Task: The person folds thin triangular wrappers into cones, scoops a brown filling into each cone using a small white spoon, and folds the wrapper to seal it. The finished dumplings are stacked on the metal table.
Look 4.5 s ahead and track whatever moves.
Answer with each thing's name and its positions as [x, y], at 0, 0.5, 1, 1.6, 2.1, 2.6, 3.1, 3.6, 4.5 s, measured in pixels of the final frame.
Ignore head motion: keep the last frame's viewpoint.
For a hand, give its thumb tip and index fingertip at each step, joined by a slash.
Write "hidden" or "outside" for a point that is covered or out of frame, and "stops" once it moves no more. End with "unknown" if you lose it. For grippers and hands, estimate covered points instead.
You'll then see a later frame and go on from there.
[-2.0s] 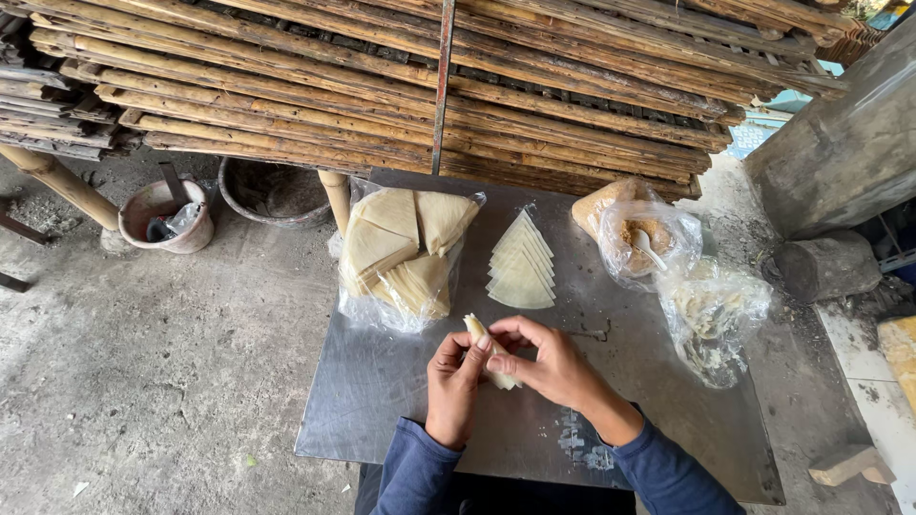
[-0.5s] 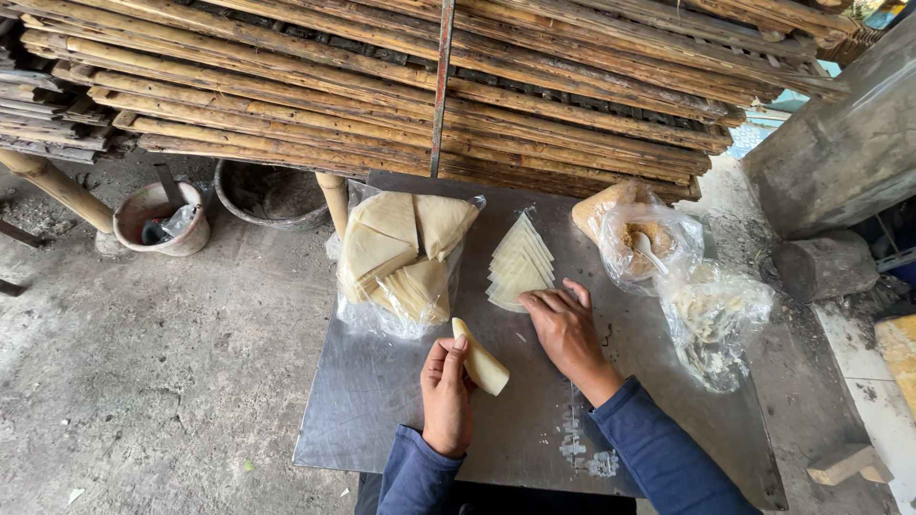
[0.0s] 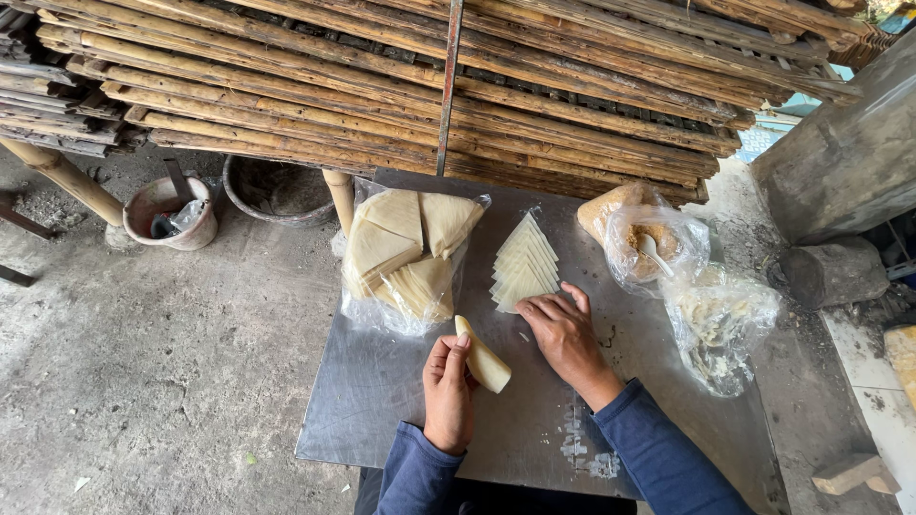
small stack of triangular wrappers: [482, 358] [498, 358] [502, 351] [504, 361] [498, 362] [494, 362] [495, 362] [496, 361] [499, 355]
thin triangular wrapper: hidden hidden hidden hidden [566, 293] [520, 297] stops
left hand: [460, 338]/[469, 347] [477, 339]/[483, 350] [480, 341]/[492, 345] [498, 354]/[497, 351] [484, 348]/[484, 351] [483, 348]/[481, 351] [482, 347]/[482, 351] [484, 347]/[484, 350] [485, 345]/[491, 348]
right hand: [532, 314]/[520, 304] [533, 317]/[525, 300] [501, 369]/[505, 334] [515, 351]/[507, 333] [587, 286]/[583, 280] [531, 307]/[525, 295] [526, 322]/[517, 310] [521, 326]/[517, 298] [511, 345]/[504, 336]

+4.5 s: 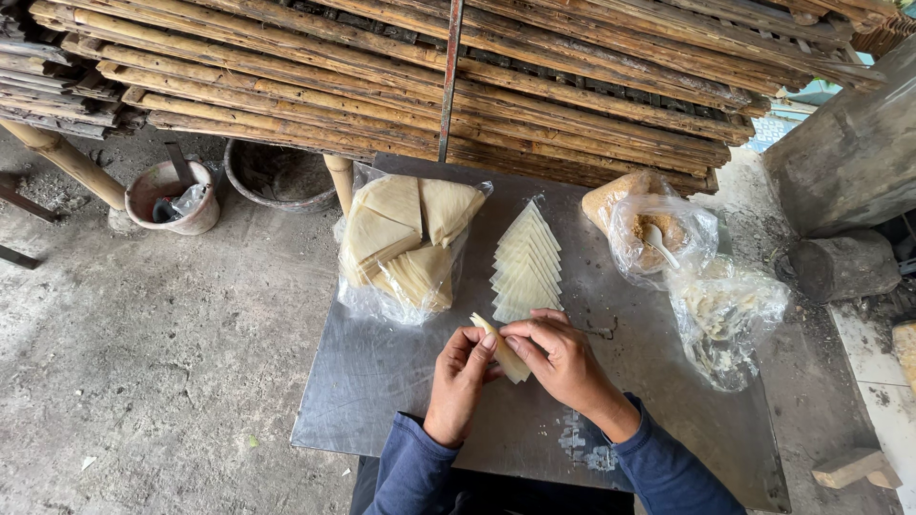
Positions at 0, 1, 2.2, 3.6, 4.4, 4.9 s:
thin triangular wrapper: hidden hidden [582, 252] [521, 306] stops
left hand: [487, 339]/[493, 341] [503, 347]/[496, 341] [477, 338]/[473, 339] [480, 341]/[475, 341] [487, 341]/[495, 338] [501, 351]/[498, 349]
right hand: [513, 339]/[507, 330] [517, 339]/[517, 337] [582, 269]/[579, 260] [522, 331]/[517, 318] [507, 349]/[505, 322] [514, 344]/[504, 335]

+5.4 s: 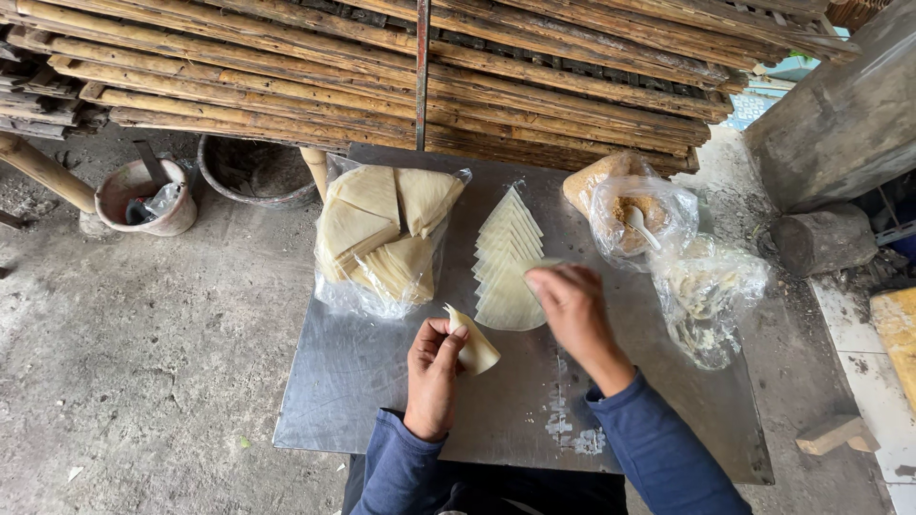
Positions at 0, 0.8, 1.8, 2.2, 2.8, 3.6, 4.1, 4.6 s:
small stack of triangular wrappers: [472, 343] [473, 344] [486, 332] [489, 335] [492, 342] [483, 340] [474, 337] [473, 336]
thin triangular wrapper: [545, 272] [506, 305] [509, 305] [509, 305] [509, 305] [509, 305] hidden hidden
thin triangular wrapper: hidden hidden hidden hidden [505, 336] [560, 281] [508, 311] [509, 309]
left hand: [460, 329]/[460, 334] [460, 330]/[459, 334] [487, 343]/[484, 334] [489, 341]/[480, 337] [490, 344]/[480, 338] [471, 340]/[469, 336] [462, 336]/[458, 334] [462, 335]/[458, 334]
right hand: [539, 285]/[533, 274] [514, 332]/[502, 322] [494, 348]/[498, 323] [507, 340]/[497, 334] [511, 336]/[504, 339] [577, 274]/[575, 268] [513, 330]/[508, 319] [509, 341]/[502, 327]

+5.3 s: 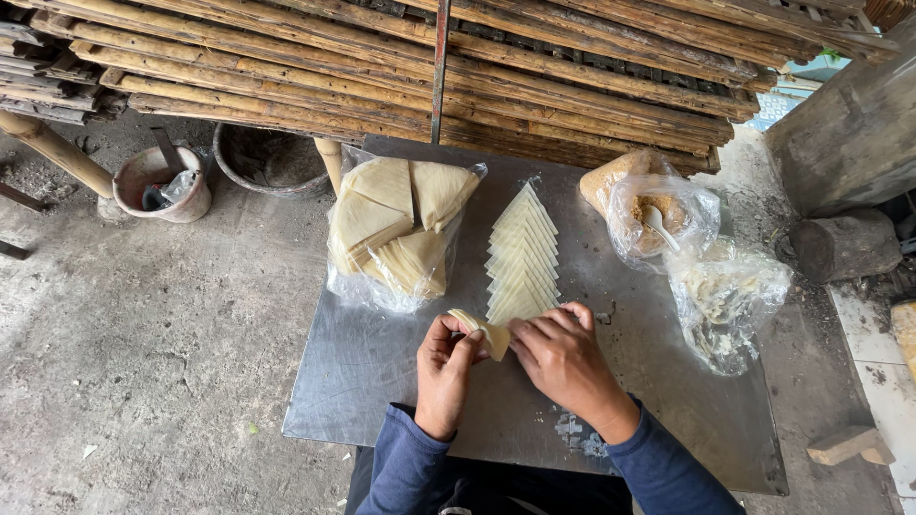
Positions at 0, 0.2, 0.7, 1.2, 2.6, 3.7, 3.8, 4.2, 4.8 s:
small stack of triangular wrappers: [485, 333] [490, 333] [500, 333] [501, 332] [508, 340] [477, 332] [478, 332] [481, 332] [512, 348]
left hand: [475, 334]/[471, 331] [484, 336]/[483, 333] [498, 340]/[496, 337] [501, 339]/[499, 335] [497, 339]/[501, 337] [454, 326]/[461, 327] [454, 328]/[461, 326] [460, 328]/[464, 328] [504, 342]/[501, 341]
right hand: [516, 346]/[515, 327] [528, 324]/[528, 309] [518, 336]/[514, 328] [519, 345]/[516, 342] [525, 329]/[519, 323] [521, 346]/[516, 332] [520, 347]/[515, 333] [518, 352]/[513, 338] [519, 341]/[510, 326]

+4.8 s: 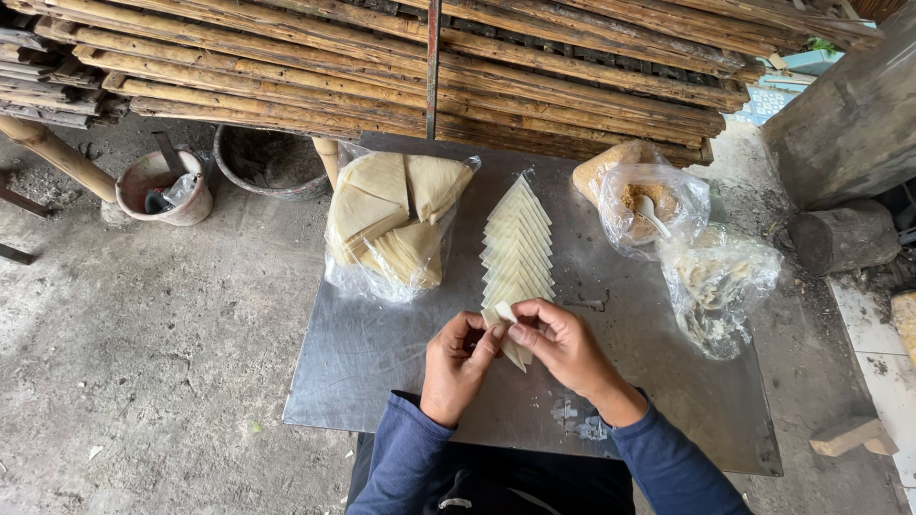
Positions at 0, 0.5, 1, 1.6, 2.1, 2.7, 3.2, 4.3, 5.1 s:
thin triangular wrapper: [508, 313] [551, 272] [514, 311] [515, 316] [513, 329] [513, 329] hidden hidden hidden
thin triangular wrapper: hidden [468, 315] [460, 318] [463, 320] [485, 315] [558, 289] [508, 324] [526, 339] [526, 339]
left hand: [499, 332]/[496, 331] [452, 310]/[453, 317] [451, 310]/[449, 316] [453, 310]/[453, 316] [444, 315]/[483, 316] [428, 305]/[465, 317] [431, 304]/[465, 315] [494, 319]/[484, 280] [501, 326]/[493, 289]
right hand: [513, 330]/[504, 316] [575, 273]/[572, 265] [518, 340]/[511, 322] [515, 353]/[505, 336] [497, 350]/[507, 307] [574, 291]/[574, 282] [517, 353]/[506, 329] [501, 368]/[505, 341] [748, 302]/[734, 265]

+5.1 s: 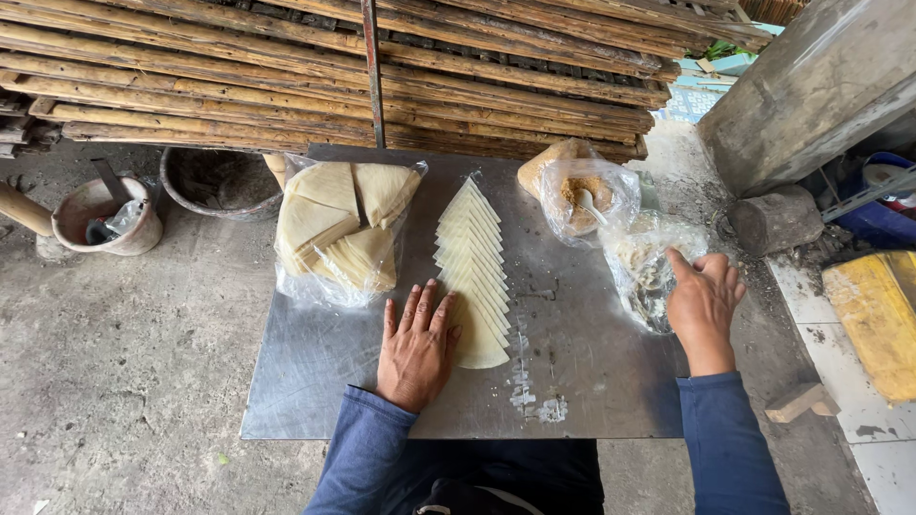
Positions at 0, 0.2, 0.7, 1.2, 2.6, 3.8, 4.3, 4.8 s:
right hand: [688, 288]/[673, 254] [680, 280]/[667, 250] [671, 283]/[662, 251] [677, 290]/[661, 269] [502, 324]/[478, 296] [524, 312]/[490, 294] [522, 318]/[472, 313] [521, 285]/[470, 281]

